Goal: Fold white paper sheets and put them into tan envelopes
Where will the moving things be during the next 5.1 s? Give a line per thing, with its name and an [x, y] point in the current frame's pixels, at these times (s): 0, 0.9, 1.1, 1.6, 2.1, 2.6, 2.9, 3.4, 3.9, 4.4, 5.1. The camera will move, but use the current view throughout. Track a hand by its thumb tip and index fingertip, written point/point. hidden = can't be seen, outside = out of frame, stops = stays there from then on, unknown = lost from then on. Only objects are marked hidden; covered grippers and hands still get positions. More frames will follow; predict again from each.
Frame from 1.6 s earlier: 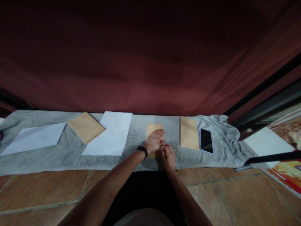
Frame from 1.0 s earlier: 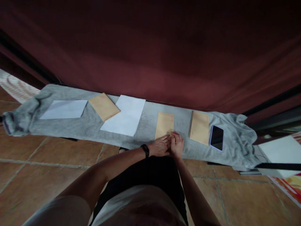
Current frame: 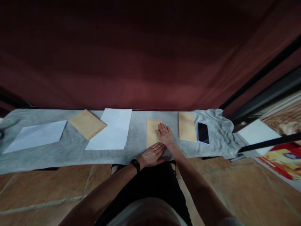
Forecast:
tan envelope: [154, 134] [156, 134] [156, 127] [149, 132] stops
left hand: [164, 160]/[166, 149] [160, 149]/[166, 145] [157, 140]/[161, 139] [148, 144]/[147, 145] [153, 142]/[155, 141] [156, 130]/[155, 122] [157, 130]/[157, 123] [156, 140]/[159, 133] [155, 157]/[156, 144] [151, 162]/[155, 149] [144, 144]/[141, 135]
right hand: [158, 131]/[158, 126] [169, 149]/[166, 143] [172, 148]/[170, 143] [157, 153]/[154, 144] [153, 157]/[151, 148] [153, 156]/[151, 147] [153, 156]/[151, 147] [153, 156]/[153, 147] [154, 157]/[154, 147] [156, 156]/[155, 146] [150, 153]/[151, 144]

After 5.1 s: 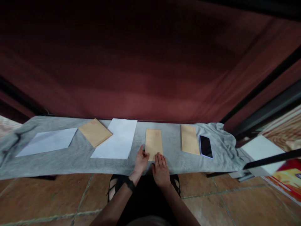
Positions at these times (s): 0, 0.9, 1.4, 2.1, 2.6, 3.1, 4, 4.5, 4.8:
left hand: [148, 154]/[145, 145] [151, 151]/[149, 142] [155, 159]/[158, 151] [158, 171]/[162, 162] [159, 175]/[164, 164] [160, 174]/[163, 163] [159, 174]/[162, 165] [158, 176]/[161, 163] [157, 172]/[158, 162]
right hand: [153, 164]/[155, 155] [164, 159]/[165, 160] [161, 159]/[163, 161] [164, 160]/[162, 154] [158, 147]/[158, 139] [158, 145]/[159, 137] [160, 161]/[159, 152] [162, 172]/[162, 160] [164, 172]/[163, 160]

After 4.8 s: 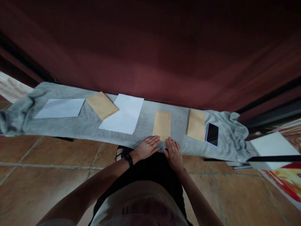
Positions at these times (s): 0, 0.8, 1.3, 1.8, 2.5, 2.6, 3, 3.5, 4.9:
left hand: [159, 150]/[161, 141] [171, 136]/[171, 128] [170, 126]/[170, 118] [171, 123]/[170, 116] [164, 143]/[169, 136] [163, 147]/[167, 138] [160, 141]/[166, 137] [166, 135]/[170, 135] [159, 136]/[157, 139]
right hand: [165, 151]/[166, 141] [165, 150]/[165, 141] [165, 149]/[165, 140] [165, 149]/[165, 139] [170, 145]/[166, 138] [169, 142]/[166, 136] [171, 134]/[170, 128] [178, 138]/[175, 133] [164, 146]/[165, 137]

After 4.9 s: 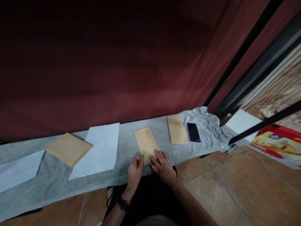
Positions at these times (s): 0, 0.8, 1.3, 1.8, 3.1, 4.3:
left hand: [144, 157]/[143, 161] [152, 143]/[153, 135] [153, 156]/[156, 148] [152, 170]/[154, 160] [150, 171]/[150, 159] [145, 158]/[142, 150]
right hand: [153, 166]/[150, 156] [153, 165]/[150, 155] [157, 160]/[153, 155] [154, 156]/[150, 152] [153, 156]/[153, 147] [148, 165]/[149, 155]

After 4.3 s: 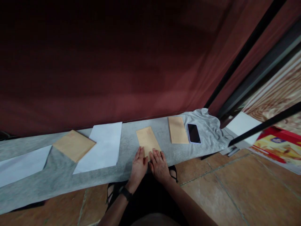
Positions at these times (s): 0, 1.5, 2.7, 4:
left hand: [146, 157]/[144, 149] [144, 158]/[141, 149] [157, 139]/[155, 132] [157, 167]/[158, 155]
right hand: [149, 164]/[150, 154] [161, 155]/[160, 151] [153, 166]/[151, 156] [158, 156]/[154, 151]

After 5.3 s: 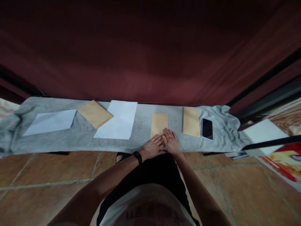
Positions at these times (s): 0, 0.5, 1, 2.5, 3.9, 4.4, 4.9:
tan envelope: [159, 128] [160, 127] [160, 127] [159, 128] [173, 122] [194, 121] [194, 121]
left hand: [165, 153]/[166, 145] [162, 155]/[164, 143] [158, 154]/[158, 142] [159, 154]/[160, 142] [161, 144]/[163, 140] [154, 145]/[159, 142] [144, 139]/[143, 131]
right hand: [164, 137]/[163, 130] [164, 148]/[163, 139] [165, 149]/[164, 141] [168, 148]/[167, 140] [176, 133]/[177, 139] [195, 130]/[196, 136] [194, 133]/[190, 136]

